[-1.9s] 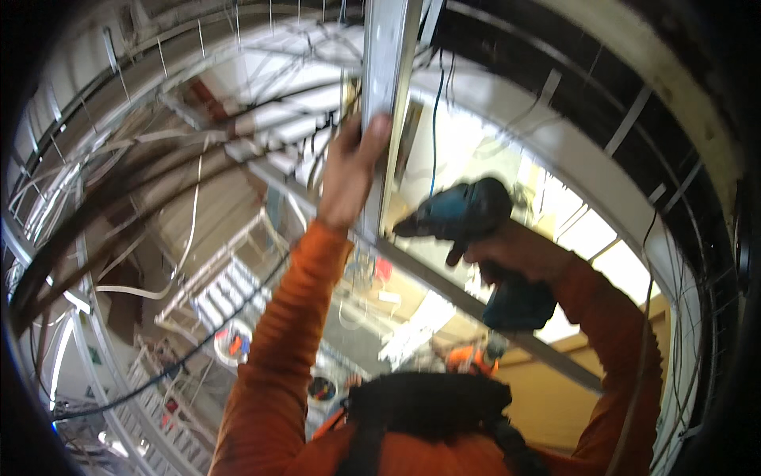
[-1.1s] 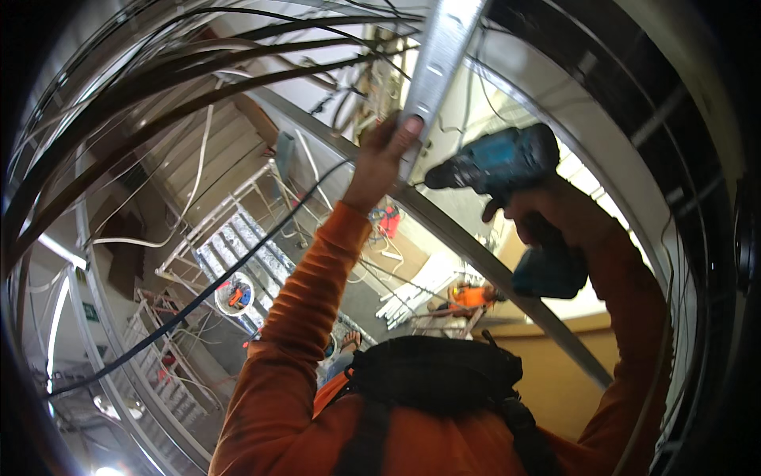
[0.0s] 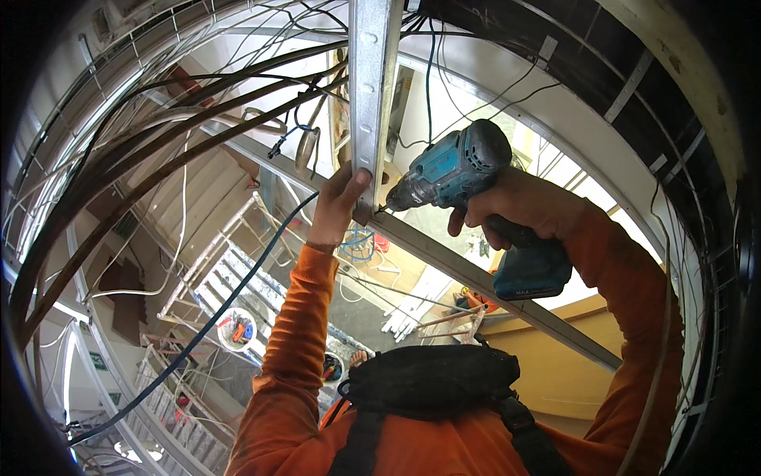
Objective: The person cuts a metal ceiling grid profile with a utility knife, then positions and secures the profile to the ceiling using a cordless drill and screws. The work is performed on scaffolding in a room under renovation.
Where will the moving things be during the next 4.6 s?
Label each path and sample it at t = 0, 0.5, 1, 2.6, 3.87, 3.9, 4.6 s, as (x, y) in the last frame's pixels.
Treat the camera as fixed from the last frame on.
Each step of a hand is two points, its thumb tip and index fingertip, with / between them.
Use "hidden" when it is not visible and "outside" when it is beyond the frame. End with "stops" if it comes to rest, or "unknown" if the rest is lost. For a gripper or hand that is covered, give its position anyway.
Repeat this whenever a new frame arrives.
teal and black cordless drill: (478, 190) (475, 190) (477, 191) (477, 191) (474, 192) (473, 188) (480, 240)
embossed galvanized metal ceiling profile: (372, 95) (362, 93) (365, 99) (376, 121) (369, 127) (364, 123) (385, 128)
left hand: (363, 170)/(371, 166) (359, 200)/(325, 195) (340, 188)/(360, 178) (347, 194)/(363, 179) (352, 199)/(359, 185) (352, 198)/(358, 186) (348, 201)/(368, 192)
right hand: (473, 216)/(458, 217) (468, 216)/(458, 224) (467, 214)/(456, 215) (463, 220)/(468, 220) (460, 227)/(446, 216) (460, 227)/(444, 216) (481, 274)/(458, 252)

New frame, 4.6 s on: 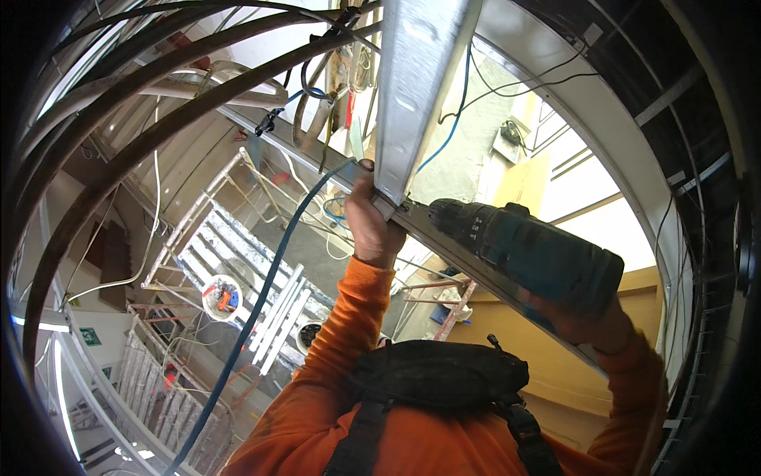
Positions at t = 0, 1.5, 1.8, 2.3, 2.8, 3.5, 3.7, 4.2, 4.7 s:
teal and black cordless drill: (535, 259) (527, 277) (514, 294) (506, 299) (517, 281) (523, 275) (523, 274) (539, 245) (541, 187)
embossed galvanized metal ceiling profile: (414, 93) (442, 90) (440, 93) (437, 92) (439, 91) (438, 93) (438, 94) (434, 102) (425, 105)
left hand: (361, 177)/(386, 167) (378, 172)/(373, 165) (376, 173)/(372, 166) (376, 171)/(372, 165) (378, 168)/(376, 161) (371, 169)/(378, 159) stops
right hand: (529, 295)/(512, 272) (501, 300)/(500, 287) (491, 306)/(490, 289) (484, 309)/(490, 278) (493, 300)/(496, 278) (505, 293)/(501, 280) (503, 294)/(502, 283) (522, 257)/(520, 238) (518, 198)/(511, 185)

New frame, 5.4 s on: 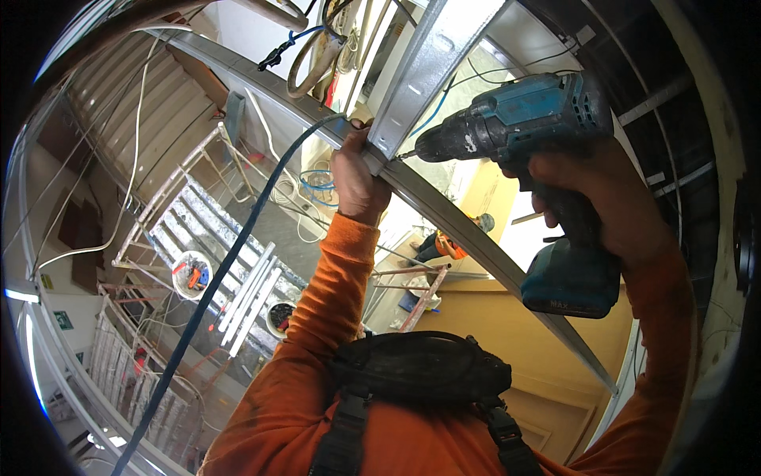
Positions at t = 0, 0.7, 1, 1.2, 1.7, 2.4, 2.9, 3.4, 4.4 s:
teal and black cordless drill: (541, 149) (539, 146) (537, 133) (537, 141) (533, 143) (529, 144) (523, 160) (495, 173) (515, 221)
embossed galvanized metal ceiling profile: (426, 69) (429, 68) (429, 67) (425, 71) (425, 72) (386, 73) (385, 75) (463, 69) (402, 76)
left hand: (359, 130)/(361, 124) (357, 130)/(365, 121) (364, 134)/(365, 126) (363, 133)/(367, 124) (356, 135)/(371, 124) (382, 152)/(374, 136) (344, 140)/(373, 126) (359, 139)/(373, 124) (345, 139)/(365, 132)
right hand: (535, 161)/(527, 155) (529, 191)/(522, 186) (528, 172)/(527, 176) (525, 181)/(526, 185) (521, 182)/(526, 185) (517, 180)/(524, 188) (508, 200)/(513, 198) (498, 199)/(492, 191) (518, 234)/(507, 205)

